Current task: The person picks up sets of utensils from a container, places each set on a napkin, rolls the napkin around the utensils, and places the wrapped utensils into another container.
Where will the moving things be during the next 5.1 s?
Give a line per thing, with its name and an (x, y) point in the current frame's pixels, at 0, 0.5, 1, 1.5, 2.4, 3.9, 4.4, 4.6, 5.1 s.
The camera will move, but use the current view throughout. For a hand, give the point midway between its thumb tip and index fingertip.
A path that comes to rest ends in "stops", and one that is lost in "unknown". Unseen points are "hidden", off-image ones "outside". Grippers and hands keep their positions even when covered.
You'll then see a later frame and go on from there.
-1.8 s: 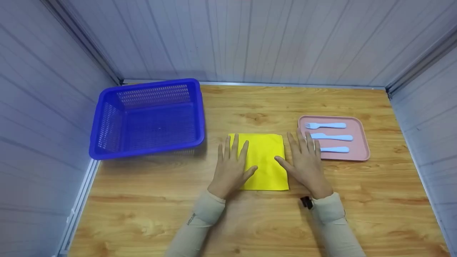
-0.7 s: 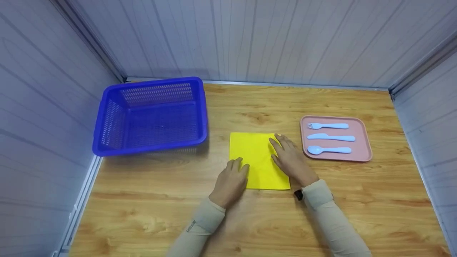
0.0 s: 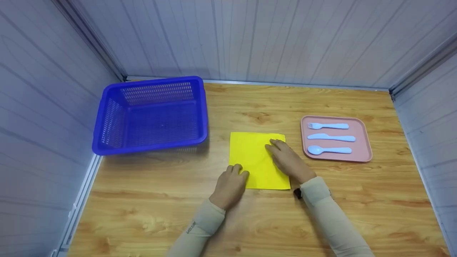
pale blue plastic spoon: (329, 150) (329, 150) (329, 150) (329, 150) (329, 150) (327, 150) (327, 150) (324, 146) (294, 128)
left hand: (241, 174) (236, 170) (237, 161) (239, 158) (238, 156) (305, 160) (305, 160) (297, 159) (249, 158)
right hand: (266, 149) (268, 150) (271, 151) (272, 153) (271, 153) (325, 148) (325, 148) (322, 143) (291, 129)

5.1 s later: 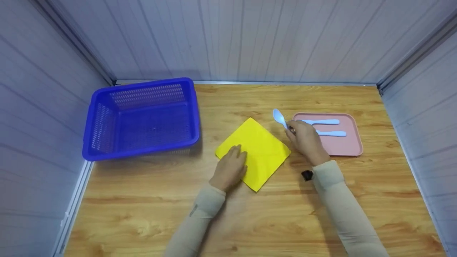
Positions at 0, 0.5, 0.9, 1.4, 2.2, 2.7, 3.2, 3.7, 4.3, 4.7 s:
pale blue plastic spoon: (285, 126) (254, 130) (247, 133) stops
pale blue plastic knife: (326, 133) (326, 133) (326, 133) (326, 133) (326, 133) (326, 133) (326, 133) (318, 132) (317, 130) (301, 123)
left hand: (243, 157) (233, 161) (234, 161) (234, 161) (234, 160) (262, 155) (295, 158) (301, 159) (300, 157) (283, 159)
right hand: (283, 127) (251, 126) (244, 131) (242, 132) (243, 132) (271, 124) (314, 127) (318, 132) (320, 130) (302, 126)

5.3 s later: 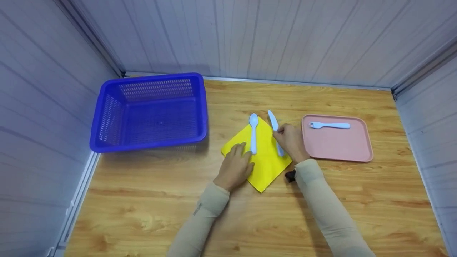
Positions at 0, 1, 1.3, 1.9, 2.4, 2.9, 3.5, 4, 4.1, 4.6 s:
pale blue plastic knife: (276, 132) (260, 132) stops
pale blue plastic fork: (330, 125) (330, 125) (330, 125) (330, 125) (330, 125) (327, 125) (325, 122) (294, 124) (288, 126) (268, 133)
left hand: (250, 157) (243, 161) (244, 161) (246, 157) (285, 152) unknown
right hand: (274, 131) (258, 132) (258, 132) (260, 131) (296, 123) (325, 123) (325, 120) (291, 122) (284, 123) (265, 131)

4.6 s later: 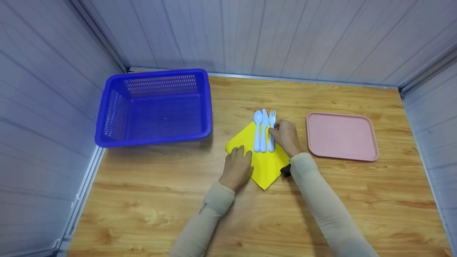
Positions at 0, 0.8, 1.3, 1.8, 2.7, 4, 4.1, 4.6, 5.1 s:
yellow napkin: (264, 151) (264, 151) (264, 151) (264, 151) (264, 151) (263, 142) stops
left hand: (247, 157) (247, 158) (248, 163) (246, 173) (241, 167) (238, 145) (237, 144) (235, 142) (266, 151)
right hand: (269, 128) (267, 127) (273, 141) (278, 168) (274, 165) (282, 149) (283, 147) stops

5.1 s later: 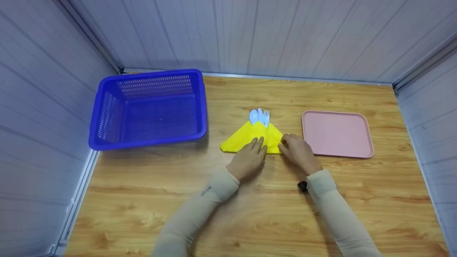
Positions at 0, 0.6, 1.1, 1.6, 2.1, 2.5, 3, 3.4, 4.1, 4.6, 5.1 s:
yellow napkin: (258, 138) (258, 139) (257, 139) (258, 139) (258, 138) (257, 138) (255, 138) (253, 138) (248, 139) stops
left hand: (262, 150) (263, 153) (264, 151) (264, 150) (264, 151) (264, 151) (264, 151) (263, 153) (247, 157) (245, 157) (249, 158)
right hand: (278, 143) (279, 143) (280, 139) (280, 141) (281, 143) (273, 137) (268, 134) (267, 134) (261, 142) (257, 147) (254, 146)

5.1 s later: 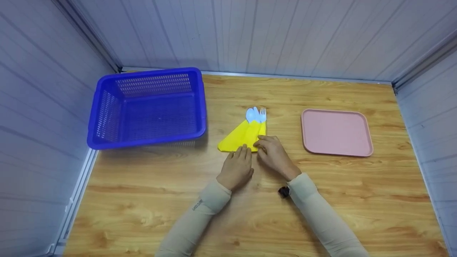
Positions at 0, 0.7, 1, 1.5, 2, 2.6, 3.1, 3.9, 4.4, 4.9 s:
yellow napkin: (248, 137) (247, 137) (247, 137) (247, 137) (249, 136) (256, 134) stops
left hand: (248, 157) (241, 152) (228, 142) (226, 145) (236, 146) (251, 142) (256, 145) (260, 151) (254, 140) (253, 138)
right hand: (254, 145) (249, 144) (249, 144) (248, 144) (249, 144) (252, 143) (259, 140) (264, 140) stops

